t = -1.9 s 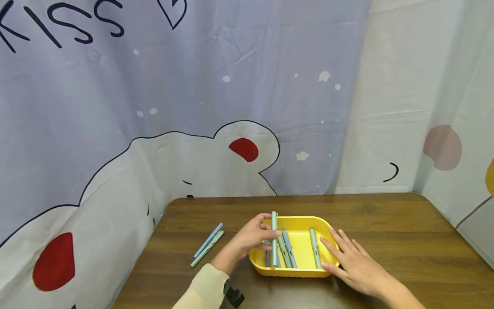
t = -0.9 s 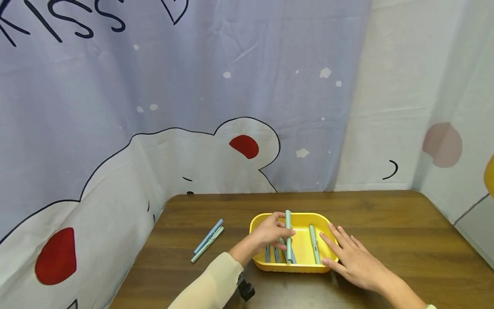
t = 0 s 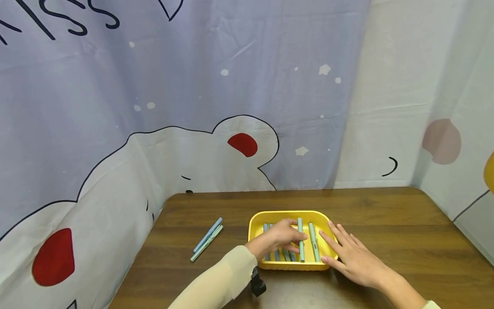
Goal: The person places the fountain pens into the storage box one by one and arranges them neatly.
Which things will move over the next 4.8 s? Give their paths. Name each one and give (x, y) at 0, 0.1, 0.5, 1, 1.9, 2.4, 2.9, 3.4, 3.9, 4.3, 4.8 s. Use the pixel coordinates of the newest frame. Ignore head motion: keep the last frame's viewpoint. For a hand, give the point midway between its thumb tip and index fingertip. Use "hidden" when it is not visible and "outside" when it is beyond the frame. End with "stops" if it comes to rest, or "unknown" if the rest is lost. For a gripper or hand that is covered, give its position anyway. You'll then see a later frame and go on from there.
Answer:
left hand: (301, 229) (301, 229) (304, 229) (306, 233) (305, 233) (304, 238) (304, 234) (305, 234) (303, 232) (301, 229) (282, 214)

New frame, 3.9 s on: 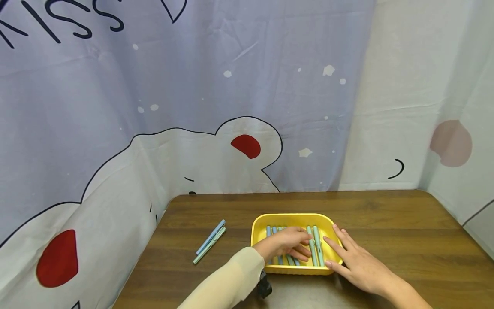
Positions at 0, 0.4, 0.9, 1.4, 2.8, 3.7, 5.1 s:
light blue fountain pen: (211, 237) (211, 237) (211, 237) (211, 237) (211, 237) (209, 236) (221, 233)
left hand: (307, 234) (305, 232) (286, 216) (251, 209) (208, 223) (209, 230) (223, 225)

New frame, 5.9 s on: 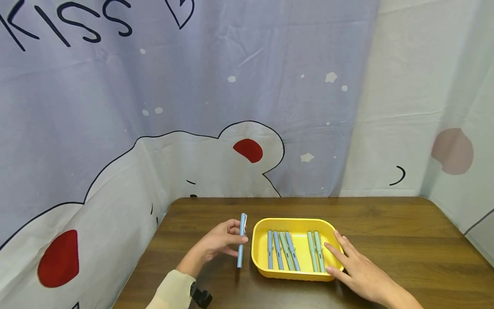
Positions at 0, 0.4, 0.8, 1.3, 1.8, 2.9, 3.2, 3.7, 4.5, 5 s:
light blue fountain pen: (242, 240) (254, 240) (267, 240) (278, 242) (291, 244) (301, 249) (304, 250) stops
left hand: (245, 232) (256, 230) (268, 228) (278, 230) (292, 234) (301, 241) (302, 241) (303, 245) (301, 246) (288, 229)

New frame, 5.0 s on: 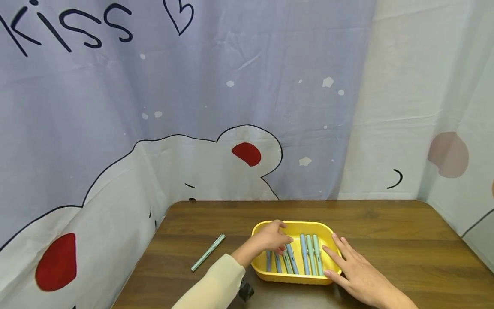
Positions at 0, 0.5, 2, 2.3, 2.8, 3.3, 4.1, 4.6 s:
light green fountain pen: (208, 252) (208, 252) (208, 252) (208, 252) (212, 250) (211, 252) (216, 252) (224, 252)
left hand: (286, 232) (266, 225) (217, 231) (216, 234) (217, 239) (215, 241) (221, 243) (229, 243)

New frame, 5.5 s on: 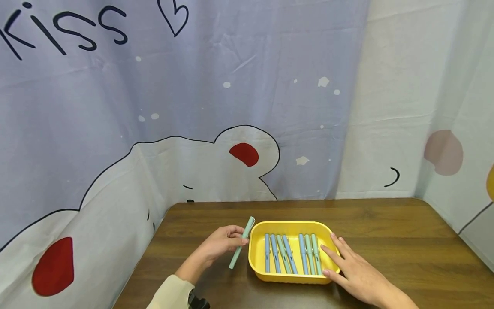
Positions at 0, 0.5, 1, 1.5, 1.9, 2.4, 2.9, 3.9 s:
light green fountain pen: (242, 242) (258, 243) (270, 243) (279, 246) (285, 248) (291, 250) (294, 251) (296, 254)
left hand: (246, 236) (259, 232) (272, 230) (280, 235) (285, 238) (290, 241) (292, 243) (294, 243)

